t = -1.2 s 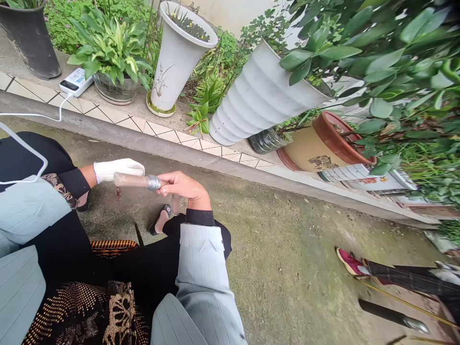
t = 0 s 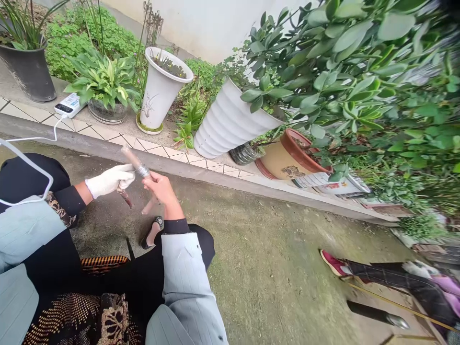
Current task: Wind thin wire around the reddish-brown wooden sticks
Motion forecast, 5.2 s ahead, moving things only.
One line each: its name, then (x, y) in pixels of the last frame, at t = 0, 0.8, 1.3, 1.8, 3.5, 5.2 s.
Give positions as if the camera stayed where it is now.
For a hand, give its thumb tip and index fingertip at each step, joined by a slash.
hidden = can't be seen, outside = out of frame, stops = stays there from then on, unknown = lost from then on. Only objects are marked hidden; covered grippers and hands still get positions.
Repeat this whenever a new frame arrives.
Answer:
pale bent wooden stick with wire coil: (147, 178) (120, 173) (89, 177) (81, 191) (101, 195) (101, 195)
straight reddish-brown wooden stick: (125, 197) (117, 195) (104, 200) (95, 208) (85, 154) (123, 145)
left hand: (135, 175)/(133, 177) (105, 145)/(118, 156) (69, 142)/(84, 153) (84, 162)/(91, 173) (107, 169)/(111, 165) (114, 164)/(115, 169)
right hand: (142, 181)/(140, 178) (115, 207)/(117, 189) (107, 199)/(107, 198) (117, 191)/(111, 185) (105, 174)/(104, 153) (125, 156)/(127, 160)

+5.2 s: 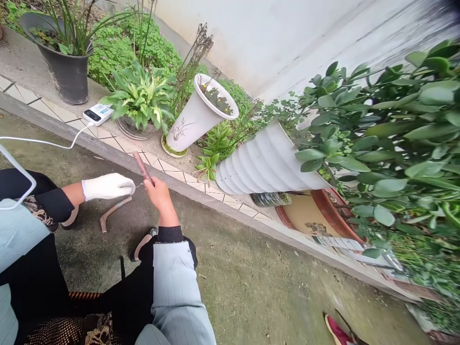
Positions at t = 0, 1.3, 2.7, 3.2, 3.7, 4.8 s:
straight reddish-brown wooden stick: (150, 183) (150, 195) (149, 201) (153, 219) (150, 206) (158, 195)
thin silver wire: (139, 186) (139, 197) (139, 193) (141, 198) (143, 204) (145, 196)
left hand: (131, 190)/(130, 193) (132, 202)/(132, 206) (134, 194)/(133, 194) (133, 208)/(130, 213) stops
right hand: (144, 180)/(144, 184) (145, 195)/(145, 196) (142, 202)/(145, 202) (143, 218)/(146, 221) (147, 211)/(146, 214) (154, 200)/(150, 198)

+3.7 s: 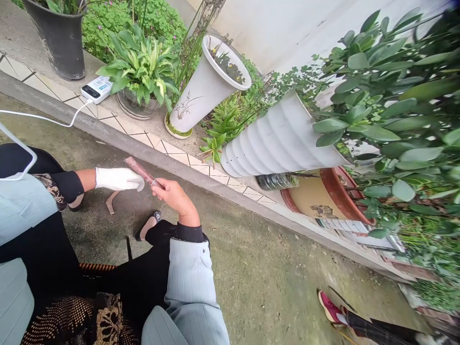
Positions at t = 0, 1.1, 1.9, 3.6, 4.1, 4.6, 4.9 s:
straight reddish-brown wooden stick: (155, 184) (162, 174) (148, 189) (139, 205) (174, 165) (138, 205) (162, 172)
thin silver wire: (147, 183) (149, 175) hidden (134, 192) (152, 171) (136, 192) (147, 178)
left hand: (140, 185)/(138, 190) (139, 184)/(137, 190) (132, 172)/(130, 175) (131, 183)/(126, 187) (136, 181)/(133, 186) (133, 179)/(130, 183) (133, 187)/(130, 193)
right hand: (152, 189)/(150, 193) (158, 178)/(154, 177) (148, 194)/(143, 193) (139, 208)/(140, 211) (168, 168)/(162, 169) (143, 208)/(142, 210) (160, 178)/(156, 181)

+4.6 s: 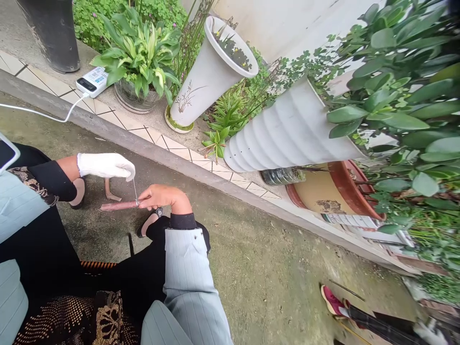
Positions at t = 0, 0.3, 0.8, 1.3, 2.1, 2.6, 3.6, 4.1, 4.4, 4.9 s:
straight reddish-brown wooden stick: (138, 203) (162, 169) (127, 211) (153, 191) (159, 185) (134, 217) (144, 208) (156, 192) (137, 217) (163, 186)
thin silver wire: (135, 190) (146, 175) (126, 194) (145, 193) (146, 192) (132, 204) hidden hidden (134, 206) (150, 195)
left hand: (132, 176)/(129, 181) (132, 185)/(129, 190) (127, 179)/(128, 182) (136, 200)/(132, 206) (134, 202)/(131, 207) unknown
right hand: (142, 205)/(142, 208) (159, 175)/(156, 178) (128, 215)/(130, 216) (152, 195)/(153, 198) (159, 189)/(155, 189) (134, 221)/(132, 221) (143, 212)/(136, 207) (151, 193)/(151, 195) (138, 222)/(136, 221) (160, 189)/(159, 190)

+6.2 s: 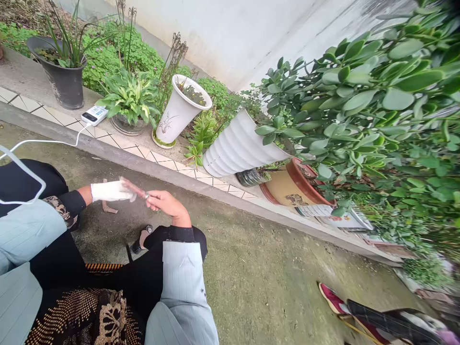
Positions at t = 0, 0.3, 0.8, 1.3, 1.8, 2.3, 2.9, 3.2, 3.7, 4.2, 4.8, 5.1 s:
straight reddish-brown wooden stick: (147, 196) (149, 192) (136, 216) (153, 193) (151, 192) (151, 204) (155, 185) (152, 192) (138, 209) (154, 192) (162, 184) (152, 194)
thin silver wire: hidden (141, 193) (133, 206) (142, 198) hidden hidden (144, 189) (143, 196) (143, 196) (144, 196) (149, 188) hidden
right hand: (143, 203)/(139, 204) (146, 193)/(144, 195) (138, 217)/(135, 219) (148, 193)/(149, 198) (147, 197)/(143, 198) (144, 205)/(146, 208) (151, 188)/(147, 190) (147, 193)/(147, 196) (139, 213)/(135, 212) (150, 194)/(151, 196) (159, 187)/(156, 185) (148, 196)/(148, 199)

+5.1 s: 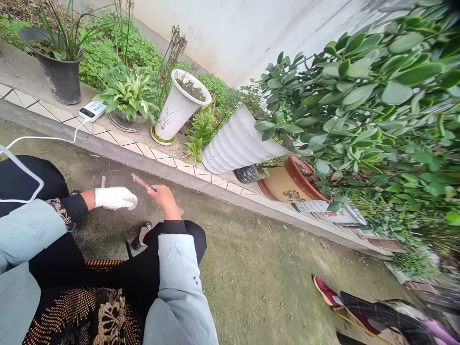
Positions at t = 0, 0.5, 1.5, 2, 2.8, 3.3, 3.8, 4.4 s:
straight reddish-brown wooden stick: (152, 191) (147, 192) (143, 204) (147, 194) (161, 163) (137, 188) (174, 160) (140, 189)
thin silver wire: hidden hidden hidden hidden (148, 174) (138, 178) (151, 173) (136, 171)
left hand: (133, 205)/(129, 210) (133, 193)/(131, 197) (132, 197)/(130, 200) (131, 203)/(129, 207) (139, 187)/(137, 193) (138, 171)/(135, 175) (139, 183)/(134, 187) (132, 157)/(132, 163)
right hand: (148, 193)/(148, 196) (144, 197)/(140, 197) (142, 208)/(139, 208) (143, 194)/(145, 196) (158, 163)/(155, 168) (141, 192)/(139, 194) (171, 160)/(171, 166) (141, 195)/(136, 195)

